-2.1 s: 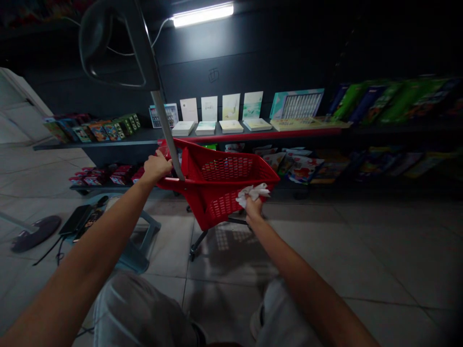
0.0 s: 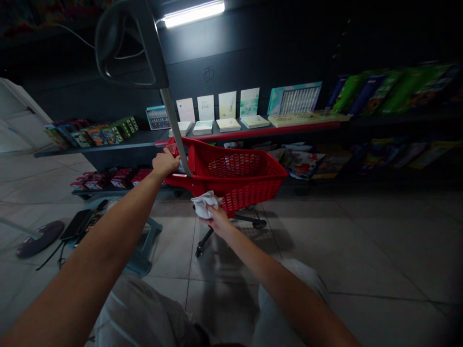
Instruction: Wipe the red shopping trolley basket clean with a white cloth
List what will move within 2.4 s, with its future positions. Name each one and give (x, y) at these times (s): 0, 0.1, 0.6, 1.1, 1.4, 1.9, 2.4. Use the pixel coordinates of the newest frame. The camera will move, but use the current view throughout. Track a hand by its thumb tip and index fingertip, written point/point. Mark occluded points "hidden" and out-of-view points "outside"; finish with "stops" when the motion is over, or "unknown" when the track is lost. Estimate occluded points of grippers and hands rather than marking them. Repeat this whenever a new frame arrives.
white cloth: (205, 204) (210, 201) (259, 184) (272, 183) (267, 187) (268, 188) (236, 195)
right hand: (205, 205)/(207, 202) (209, 201)/(213, 198) (260, 182)/(265, 182) (267, 183)/(269, 184) (264, 185)/(269, 184) (264, 188)/(274, 186) (227, 195)/(232, 193)

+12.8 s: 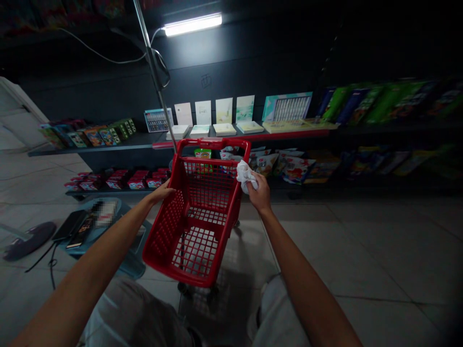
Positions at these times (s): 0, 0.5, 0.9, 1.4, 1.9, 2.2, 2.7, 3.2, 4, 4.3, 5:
red shopping trolley: (200, 217) (201, 217) (200, 216) (201, 214) (209, 211) (216, 207) (216, 205) (214, 206) (218, 212) (217, 214) (217, 219)
white cloth: (246, 175) (250, 182) (245, 192) (247, 188) (250, 183) (250, 181) (247, 181) (243, 181) (245, 187) (242, 190) (215, 191)
left hand: (177, 191)/(179, 178) (178, 187)/(177, 182) (175, 186)/(172, 184) (177, 186)/(174, 183) (184, 188)/(178, 180) (189, 187)/(181, 172) (199, 195)/(203, 188) (207, 214)/(209, 216) (205, 183)/(206, 171) (182, 170)/(172, 167) (178, 175)/(176, 172)
right hand: (248, 182)/(248, 172) (248, 181)/(246, 180) (242, 191)/(240, 188) (247, 185)/(246, 186) (249, 184)/(251, 183) (249, 184)/(253, 180) (243, 189)/(251, 177) (242, 192)/(244, 176) (244, 193)/(249, 180) (241, 195)/(243, 184) (219, 196)/(214, 189)

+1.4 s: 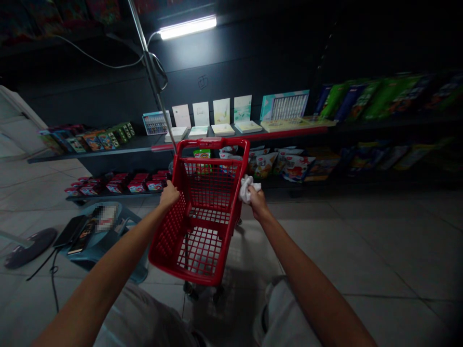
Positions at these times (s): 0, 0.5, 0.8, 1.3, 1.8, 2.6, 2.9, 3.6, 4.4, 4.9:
red shopping trolley: (203, 216) (210, 213) (217, 208) (217, 207) (215, 208) (219, 213) (218, 216) (218, 221) stops
white cloth: (247, 189) (250, 184) (250, 182) (247, 181) (243, 181) (246, 188) (243, 190) (215, 192) (221, 184) (223, 181)
left hand: (178, 189)/(174, 186) (184, 190)/(178, 182) (189, 189)/(181, 174) (199, 197)/(203, 190) (209, 216)/(210, 218) (205, 185)/(206, 173) (182, 172)/(172, 170) (178, 178)/(176, 174) stops
right hand: (248, 185)/(246, 186) (249, 184)/(251, 183) (249, 184)/(254, 180) (243, 190)/(251, 177) (242, 193)/(244, 177) (244, 194)/(249, 181) (241, 196)/(243, 184) (220, 198)/(214, 190) unknown

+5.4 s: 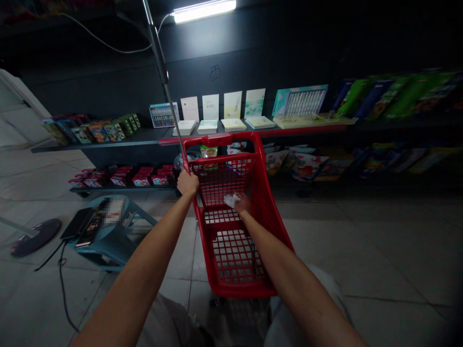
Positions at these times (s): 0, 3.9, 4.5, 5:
red shopping trolley: (231, 219) (225, 213) (222, 208) (218, 204)
white cloth: (231, 200) (215, 270) (199, 220) (210, 194)
left hand: (191, 173)/(189, 170) (186, 171)/(184, 168) (200, 191)/(187, 171) (198, 189)/(190, 170)
right hand: (238, 201)/(234, 195) (209, 268)/(214, 266) (201, 212)/(198, 211) (215, 185)/(211, 189)

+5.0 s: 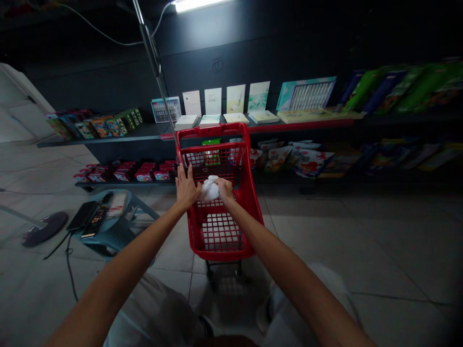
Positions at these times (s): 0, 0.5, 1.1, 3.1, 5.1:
white cloth: (210, 189) (213, 179) (217, 178) (201, 199) hidden
left hand: (198, 183)/(190, 165) (200, 182)/(192, 165) (201, 186)/(199, 176) (198, 185)/(193, 166) (196, 181)/(195, 182)
right hand: (215, 180)/(211, 184) (224, 169)/(216, 174) (230, 173)/(223, 173) (201, 191)/(206, 190) unknown

